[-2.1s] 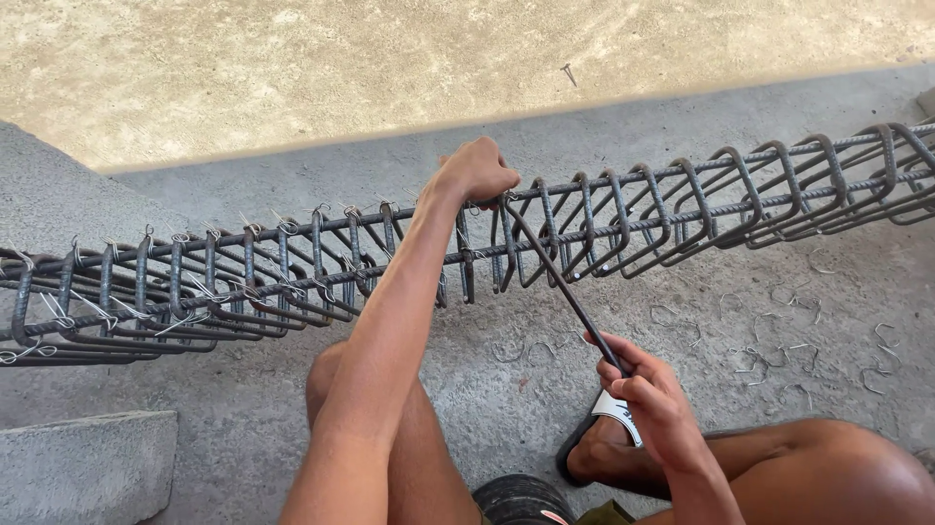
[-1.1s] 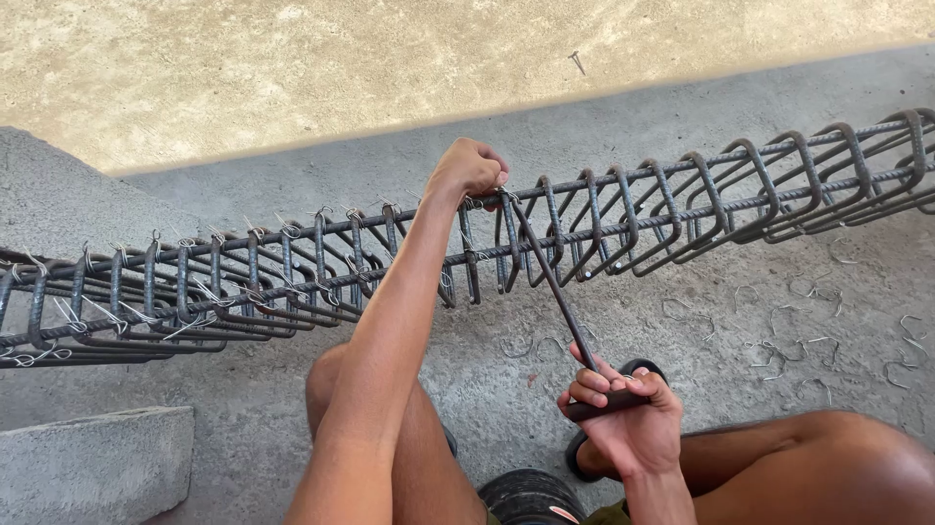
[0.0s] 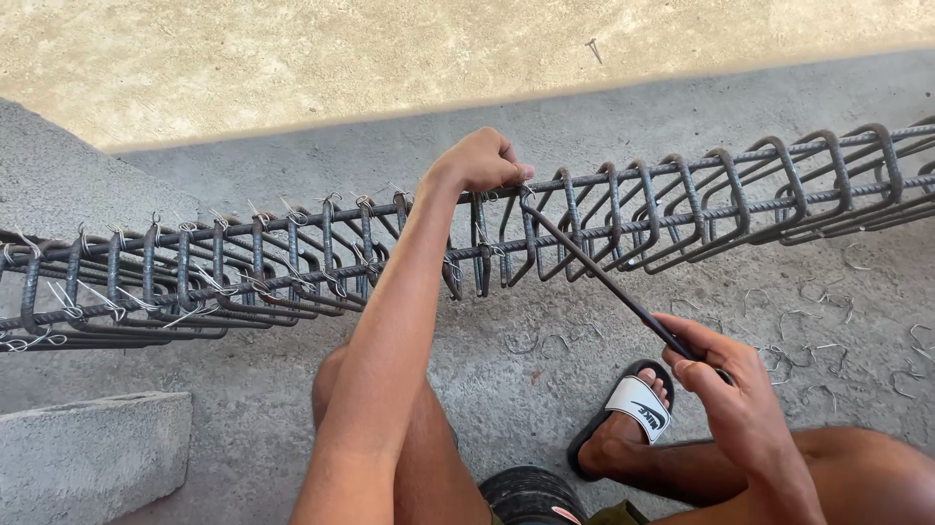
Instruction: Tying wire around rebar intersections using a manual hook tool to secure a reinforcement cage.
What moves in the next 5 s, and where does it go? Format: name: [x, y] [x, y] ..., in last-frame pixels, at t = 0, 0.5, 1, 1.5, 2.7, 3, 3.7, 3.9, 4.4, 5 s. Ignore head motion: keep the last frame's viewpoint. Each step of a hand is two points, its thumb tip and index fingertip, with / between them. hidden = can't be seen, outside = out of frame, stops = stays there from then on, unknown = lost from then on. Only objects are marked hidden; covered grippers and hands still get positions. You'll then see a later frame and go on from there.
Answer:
T-handled metal hook tool: [617, 290] [629, 282] [609, 283] [619, 279] [568, 225] [562, 221] [558, 219] [571, 212] [551, 226] [558, 215]
left hand: [532, 175]/[509, 184] [536, 169]/[514, 176] [530, 172]/[512, 179] [528, 172]/[508, 184] [499, 167]/[500, 177] [483, 148]/[474, 138] [464, 157]/[458, 147] [463, 157]/[459, 148] [464, 159]/[454, 154] [506, 180]/[505, 186]
right hand: [687, 375]/[655, 326] [694, 371]/[670, 311] [651, 381]/[659, 312] [670, 361]/[662, 292] [601, 266]/[579, 246] [598, 262]/[576, 242] [601, 255]/[577, 236] [605, 245]/[584, 229] [577, 273]/[566, 247] [569, 293]/[565, 247]

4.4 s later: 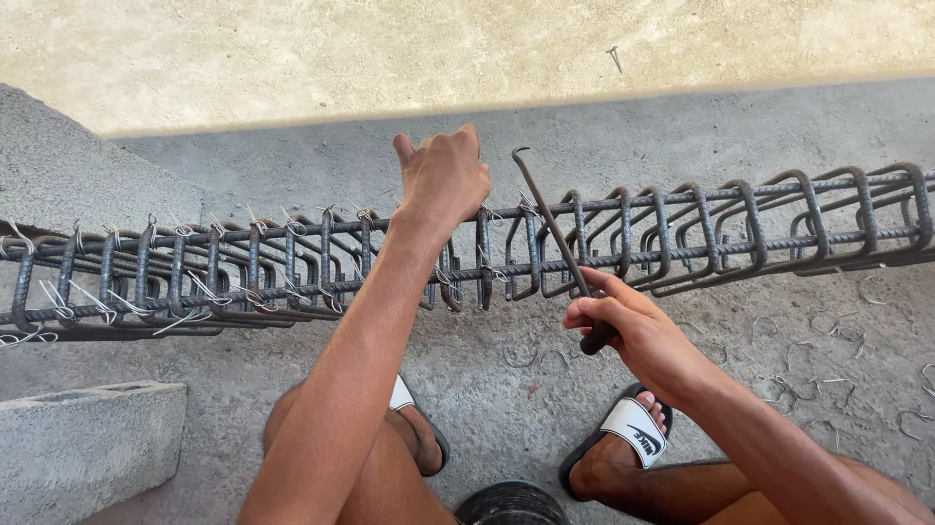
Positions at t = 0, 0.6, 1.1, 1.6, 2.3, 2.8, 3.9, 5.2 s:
T-handled metal hook tool: [564, 251] [572, 240] [564, 271] [553, 276] [553, 270] [557, 271] [607, 234] [754, 164]
left hand: [478, 170]/[469, 164] [521, 196]/[519, 202] [518, 198]/[515, 202] [520, 199]/[515, 206] [520, 200]/[511, 206] [515, 192]/[512, 186] [522, 235]/[504, 193] [601, 270]/[564, 288]
right hand: [588, 304]/[578, 272] [577, 323]/[576, 272] [547, 349]/[549, 314] [535, 359]/[534, 325] [537, 346]/[535, 314] [539, 341]/[537, 309] [628, 287]/[622, 241] [748, 240]/[748, 206]

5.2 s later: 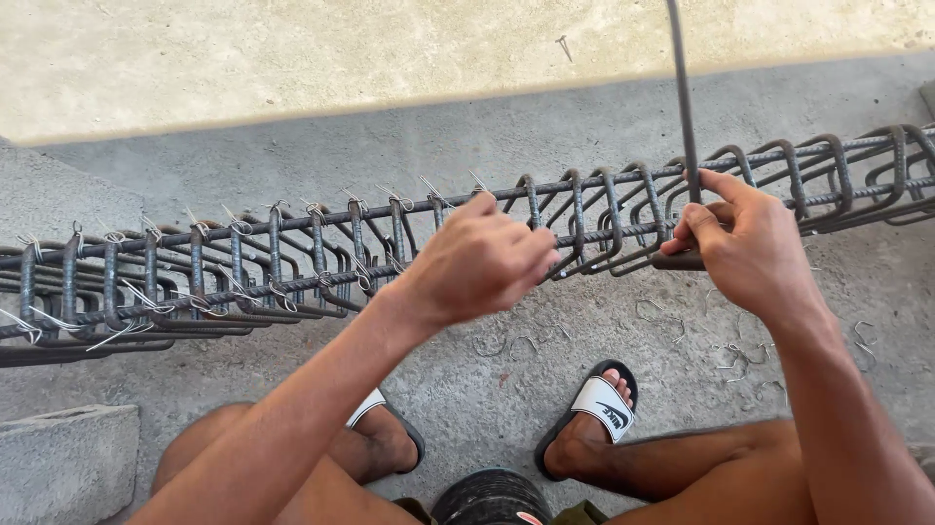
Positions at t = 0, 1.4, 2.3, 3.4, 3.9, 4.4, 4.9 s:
T-handled metal hook tool: [688, 139] [618, 193] [667, 160] [663, 178] stops
short bent tie wire: hidden hidden [538, 249] [539, 248] [541, 265] [540, 237] [541, 270]
left hand: [555, 249]/[521, 270] [474, 360]/[471, 354] [532, 236]/[549, 233] [524, 228]/[536, 249] [532, 247]/[535, 256] [524, 220]/[503, 275] [532, 252]/[471, 281]
right hand: [689, 212]/[687, 180] [630, 251]/[636, 216] [659, 189]/[649, 181] [563, 246]/[543, 277] [557, 273]/[566, 309] [554, 244]/[546, 279] [547, 280]/[577, 326]

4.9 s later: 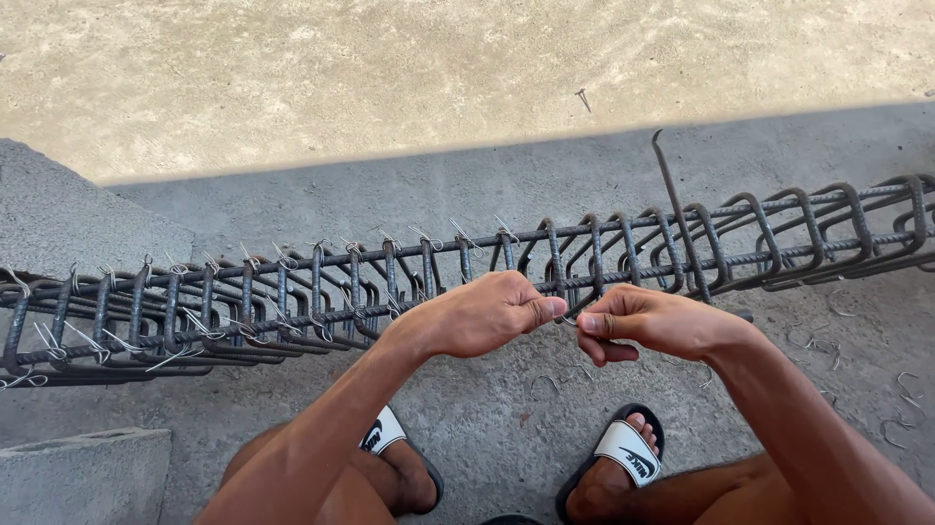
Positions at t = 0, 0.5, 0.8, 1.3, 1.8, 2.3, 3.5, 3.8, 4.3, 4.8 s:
short bent tie wire: [568, 318] [566, 316] [572, 291] [565, 312] [565, 330] [555, 302] [553, 300] [550, 292] hidden hidden
left hand: [561, 301]/[502, 327] [565, 298]/[510, 328] [556, 275]/[530, 322] [560, 301]/[510, 330] [553, 328]/[517, 362] [545, 282]/[527, 330] [535, 279]/[517, 324] [542, 275]/[531, 319] [555, 296]/[531, 324] [556, 281]/[535, 313]
right hand: [574, 327]/[603, 373] [573, 318]/[590, 363] [592, 291]/[609, 335] [571, 306]/[610, 352] [574, 331]/[624, 368] [562, 316]/[570, 327] [576, 292]/[572, 311] [562, 291]/[557, 314] [565, 297]/[580, 333] [567, 290]/[579, 330]

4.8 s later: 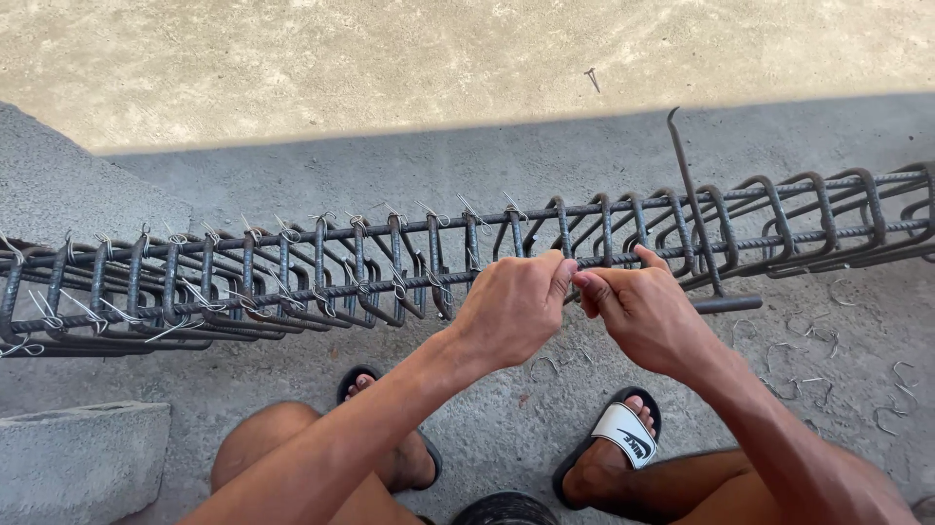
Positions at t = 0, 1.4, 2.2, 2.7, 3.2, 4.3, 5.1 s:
short bent tie wire: hidden [578, 257] [560, 268] [567, 271] [571, 279] [563, 261] [571, 256]
left hand: [573, 263]/[550, 296] [576, 230]/[534, 264] [554, 223]/[525, 281] [553, 233]/[514, 290] [560, 238]/[513, 304] [547, 224]/[519, 275] [551, 225]/[531, 269]
right hand: [583, 274]/[593, 315] [591, 266]/[576, 299] [579, 288]/[586, 294] [587, 290]/[588, 295] [592, 293]/[591, 310] [587, 277]/[590, 301] [594, 268]/[593, 250]

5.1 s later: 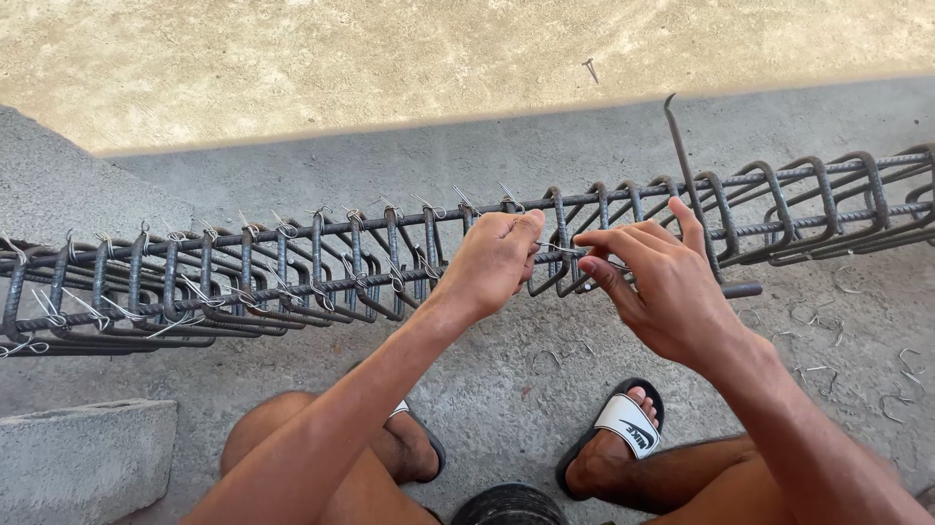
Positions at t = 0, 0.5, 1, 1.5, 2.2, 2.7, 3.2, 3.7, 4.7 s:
short bent tie wire: [561, 249] [558, 255] [545, 236] [541, 224] [613, 316] [558, 298] [551, 282] [551, 292] [537, 282]
left hand: [541, 219]/[521, 264] [548, 220]/[532, 280] [506, 203]/[487, 241] [498, 197]/[485, 229] [509, 233]/[491, 247] [485, 239]/[479, 246] [492, 235]/[492, 236] [487, 241]/[491, 239] [487, 232]/[492, 239]
right hand: [584, 261]/[583, 244] [567, 256]/[584, 301] [594, 246]/[595, 263] [580, 234]/[598, 258] [624, 323]/[627, 325] [573, 312]/[576, 315] [569, 298]/[567, 296] [565, 299]/[566, 310] [549, 295]/[546, 316]

